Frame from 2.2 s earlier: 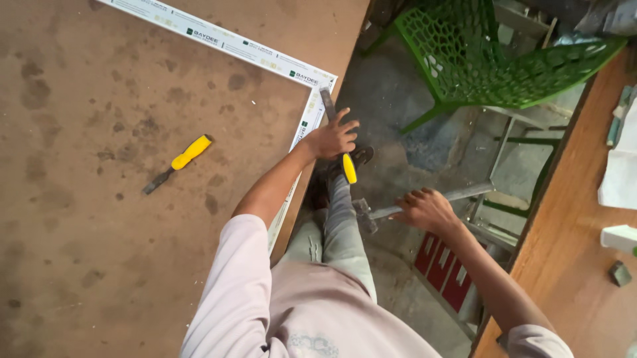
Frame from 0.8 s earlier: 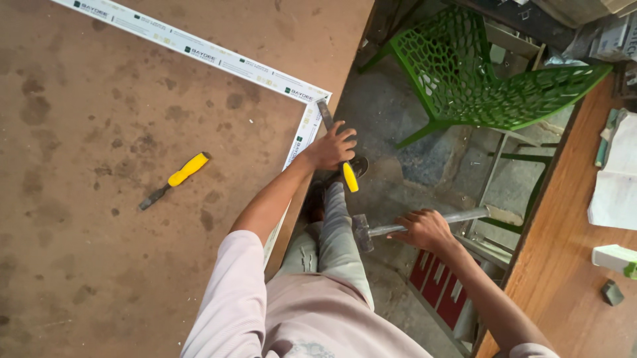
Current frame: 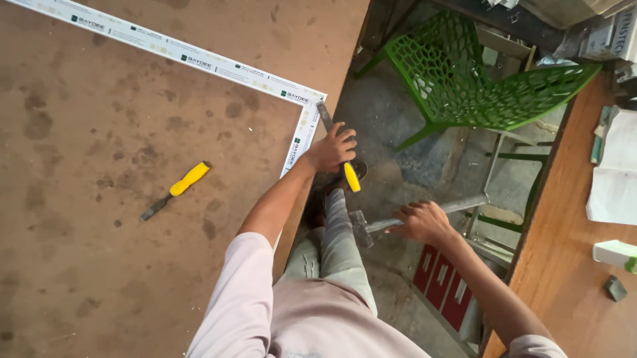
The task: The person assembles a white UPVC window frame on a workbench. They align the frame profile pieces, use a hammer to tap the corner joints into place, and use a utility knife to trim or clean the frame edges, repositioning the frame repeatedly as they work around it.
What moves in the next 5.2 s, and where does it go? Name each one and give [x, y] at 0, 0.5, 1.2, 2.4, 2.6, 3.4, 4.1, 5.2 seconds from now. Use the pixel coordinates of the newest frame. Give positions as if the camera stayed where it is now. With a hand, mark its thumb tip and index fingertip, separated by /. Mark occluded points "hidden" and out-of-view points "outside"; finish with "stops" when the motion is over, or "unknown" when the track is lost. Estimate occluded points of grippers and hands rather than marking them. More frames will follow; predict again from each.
chisel with yellow and black handle: [338, 147] [339, 143] [339, 143] [317, 150] [313, 152] [312, 147] [315, 147] [328, 171]
hammer with grey metal handle: [416, 216] [424, 191] [423, 194] [396, 246] [390, 245] [362, 225] [369, 239] [392, 241]
left hand: [343, 164]/[348, 157] [348, 162]/[351, 154] [345, 162]/[349, 152] [312, 169]/[319, 163] [311, 169]/[316, 164] [312, 166]/[317, 160] [323, 166]/[322, 160] [342, 178]/[333, 173]
right hand: [389, 231]/[396, 215] [394, 200]/[403, 185] [394, 210]/[400, 195] [366, 250]/[378, 237] [359, 252]/[370, 238] [339, 234]/[345, 219] [343, 246]/[351, 234] [364, 246]/[374, 233]

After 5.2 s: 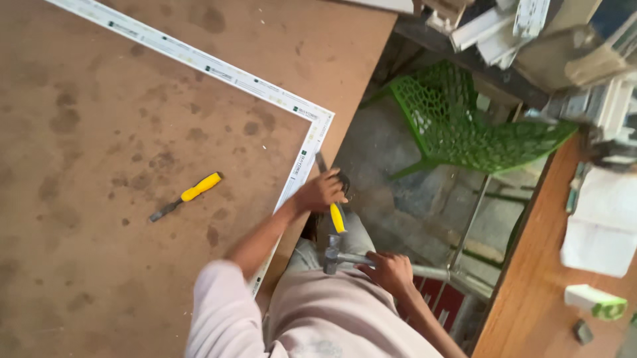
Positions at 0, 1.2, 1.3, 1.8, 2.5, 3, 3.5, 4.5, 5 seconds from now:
chisel with yellow and black handle: [330, 193] [328, 94] [324, 84] [294, 89] [291, 92] [287, 97] [290, 96] stops
hammer with grey metal handle: [384, 266] [351, 43] [352, 26] outside [306, 13] [299, 12] [315, 18] [312, 15] [318, 10]
left hand: [343, 201]/[335, 196] [336, 73]/[327, 70] [328, 66]/[318, 63] [296, 71]/[280, 78] [292, 78]/[277, 82] stops
right hand: [358, 267]/[368, 256] [348, 54]/[364, 48] [346, 40]/[360, 36] [329, 8]/[339, 11] [297, 16]/[295, 23] [285, 18]/[276, 24] [299, 23]/[291, 29] [295, 16]/[286, 23] [301, 10]/[297, 19]

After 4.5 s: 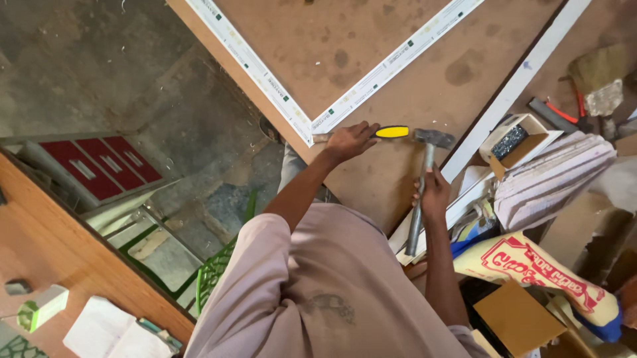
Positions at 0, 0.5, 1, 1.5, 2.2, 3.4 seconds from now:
chisel with yellow and black handle: [361, 134] [360, 135] [360, 129] [359, 129] [359, 140] [373, 153]
hammer with grey metal handle: [423, 186] [424, 193] [429, 180] [451, 161] [418, 217] [411, 210]
left hand: [377, 142]/[377, 125] [378, 142]/[378, 125] [377, 135]/[375, 119] [377, 134]/[376, 118] [375, 148]/[376, 132] [384, 165]/[394, 145]
right hand: [430, 170]/[429, 160] [431, 178]/[427, 171] [427, 165]/[433, 154] [467, 151]/[459, 148] [422, 199]/[416, 192] [421, 201]/[417, 197]

